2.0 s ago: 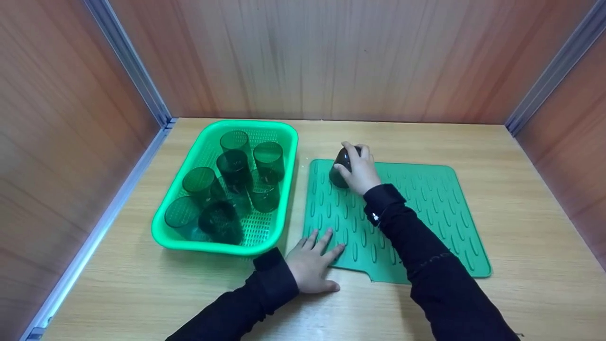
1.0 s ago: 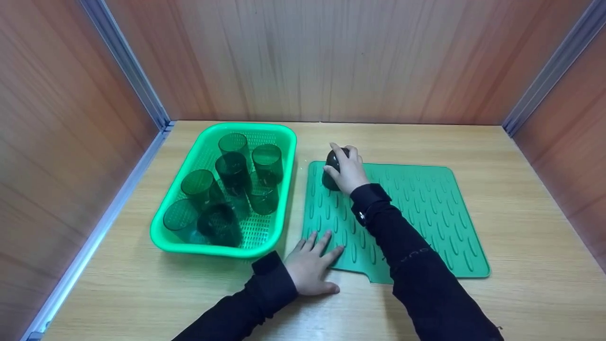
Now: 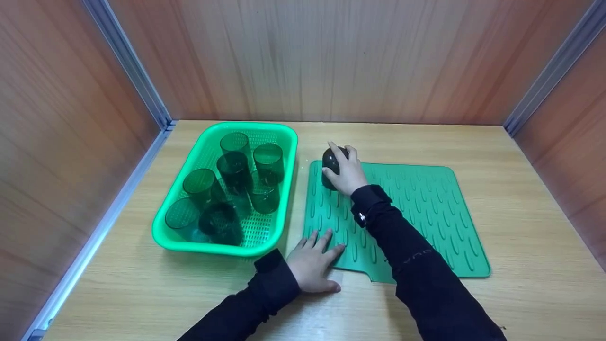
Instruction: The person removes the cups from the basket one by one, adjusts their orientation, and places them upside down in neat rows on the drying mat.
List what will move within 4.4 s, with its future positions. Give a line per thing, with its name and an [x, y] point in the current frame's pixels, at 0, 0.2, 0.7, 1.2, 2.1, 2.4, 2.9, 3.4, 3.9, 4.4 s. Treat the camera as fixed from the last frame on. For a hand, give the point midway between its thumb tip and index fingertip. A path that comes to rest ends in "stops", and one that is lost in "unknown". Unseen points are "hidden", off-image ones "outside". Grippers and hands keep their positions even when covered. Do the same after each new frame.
dark smoky-brown cup: [222, 224] [222, 224] [222, 224] [222, 224] [222, 224] [225, 227] [225, 226] [228, 222] [242, 205] [277, 184]
left hand: [339, 266] [339, 267] [339, 265] [333, 254] [240, 204] [225, 216] [228, 227] [228, 229] [240, 208] [265, 199]
right hand: [322, 154] [323, 155] [328, 158] [316, 174] [280, 193] [270, 199] [269, 199] [270, 199] [269, 201] [286, 193]

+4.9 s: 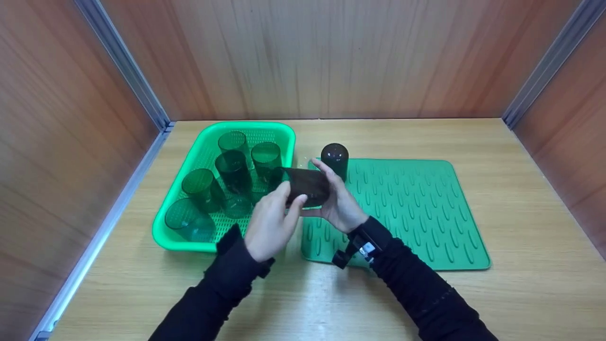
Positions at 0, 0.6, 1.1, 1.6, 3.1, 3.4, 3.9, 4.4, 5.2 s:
dark smoky-brown cup: hidden [323, 191] [359, 183] [385, 159] [382, 166] stops

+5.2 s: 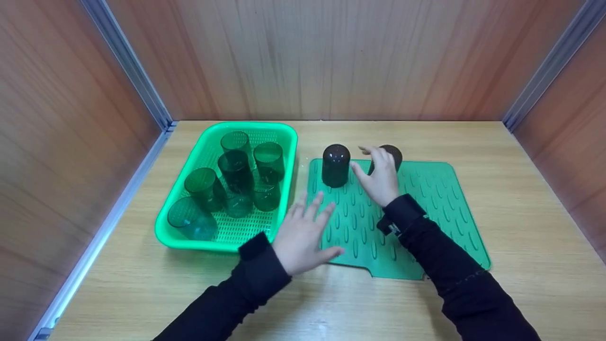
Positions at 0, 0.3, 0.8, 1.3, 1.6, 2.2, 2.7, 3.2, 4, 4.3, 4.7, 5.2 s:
translucent teal cup: [192, 220] [192, 220] [195, 222] [198, 225] [199, 224] [197, 216] [210, 189] [264, 183] [314, 194] [332, 199] [375, 188] [426, 160]
left hand: [336, 226] [305, 210] [228, 193] [201, 203] [201, 217] [197, 206] [207, 192] [249, 191] [307, 198] [323, 206] [331, 227] [329, 253]
right hand: [351, 154] [333, 164] [296, 188] [277, 211] [278, 212] [279, 212] [279, 212] [285, 194] [318, 176] [335, 183] [376, 172] [429, 146]

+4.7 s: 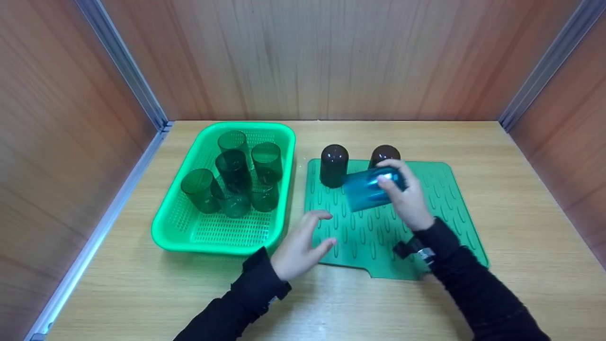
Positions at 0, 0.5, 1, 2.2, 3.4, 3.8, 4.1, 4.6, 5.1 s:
translucent teal cup: [374, 189] [424, 161] [440, 157] [431, 170] stops
left hand: [330, 228] [328, 254] [330, 260] unknown
right hand: [375, 172] [427, 146] [436, 142] [420, 154] [401, 149] [370, 163] [347, 167] [295, 192] [272, 208]

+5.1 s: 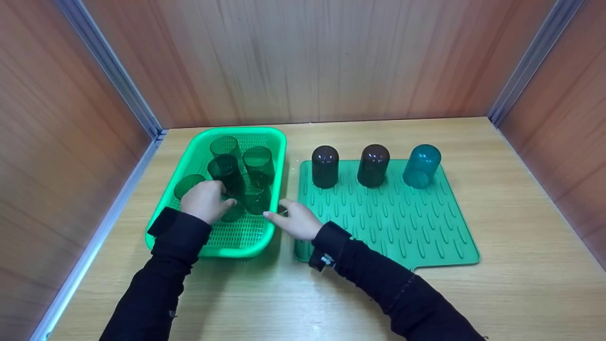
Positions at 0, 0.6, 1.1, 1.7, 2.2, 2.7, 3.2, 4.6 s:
clear pink-tinted cup: [232, 206] [231, 205] [227, 202] [222, 173] [272, 177] [303, 185] [316, 190] [325, 190]
left hand: [225, 197] [229, 205] [221, 194] [224, 178] [263, 180] [294, 188] [306, 196] [322, 264]
right hand: [265, 210] [263, 216] [263, 217] [262, 215] [295, 174] [313, 169] [322, 175] [314, 177]

